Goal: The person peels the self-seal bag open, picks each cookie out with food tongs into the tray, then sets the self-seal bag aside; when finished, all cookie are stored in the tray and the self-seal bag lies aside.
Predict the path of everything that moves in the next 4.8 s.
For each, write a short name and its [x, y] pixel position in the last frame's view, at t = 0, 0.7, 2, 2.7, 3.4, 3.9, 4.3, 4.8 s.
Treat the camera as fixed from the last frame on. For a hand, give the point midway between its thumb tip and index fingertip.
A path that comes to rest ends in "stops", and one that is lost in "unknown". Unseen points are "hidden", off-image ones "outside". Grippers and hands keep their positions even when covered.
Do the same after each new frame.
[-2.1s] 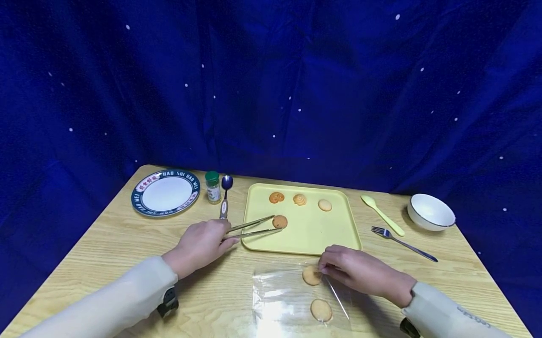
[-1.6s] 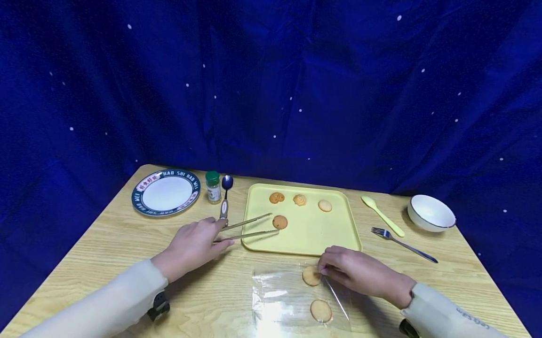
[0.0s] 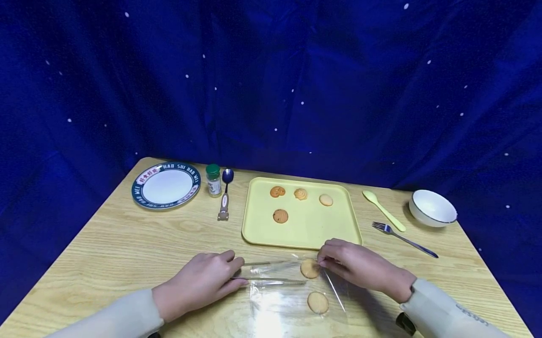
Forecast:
metal food tongs: [263, 272] [274, 271] [211, 240] [270, 218] [271, 220] [256, 227] [212, 244] [239, 270]
round golden cookie: [310, 269] [311, 268] [253, 233] [302, 214] stops
left hand: [243, 274] [255, 273] [193, 246] [255, 224] [261, 224] [239, 230] [193, 244] [217, 268]

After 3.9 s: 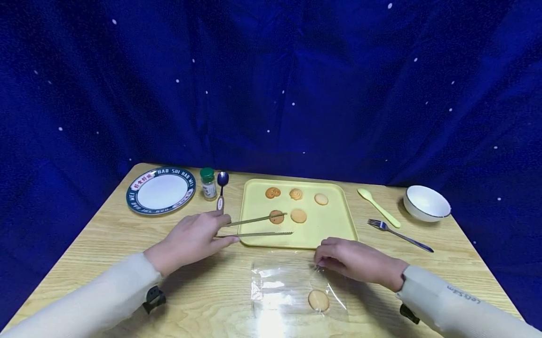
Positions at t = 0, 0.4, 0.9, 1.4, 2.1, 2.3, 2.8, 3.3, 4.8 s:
metal food tongs: [251, 228] [208, 247] [235, 272] [267, 283] [284, 293] [281, 291] [251, 283] [206, 267] [295, 220]
round pale golden cookie: [318, 300] [318, 300] [318, 300] [318, 300] [324, 303] [321, 302] [295, 289] [252, 267] [325, 220]
left hand: [234, 232] [188, 248] [213, 271] [243, 279] [258, 287] [255, 286] [229, 281] [185, 269] [280, 223]

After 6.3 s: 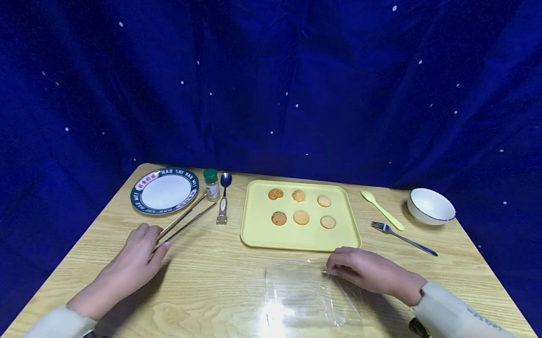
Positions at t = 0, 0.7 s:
metal food tongs: [180, 223] [168, 241]
left hand: [174, 237] [156, 258]

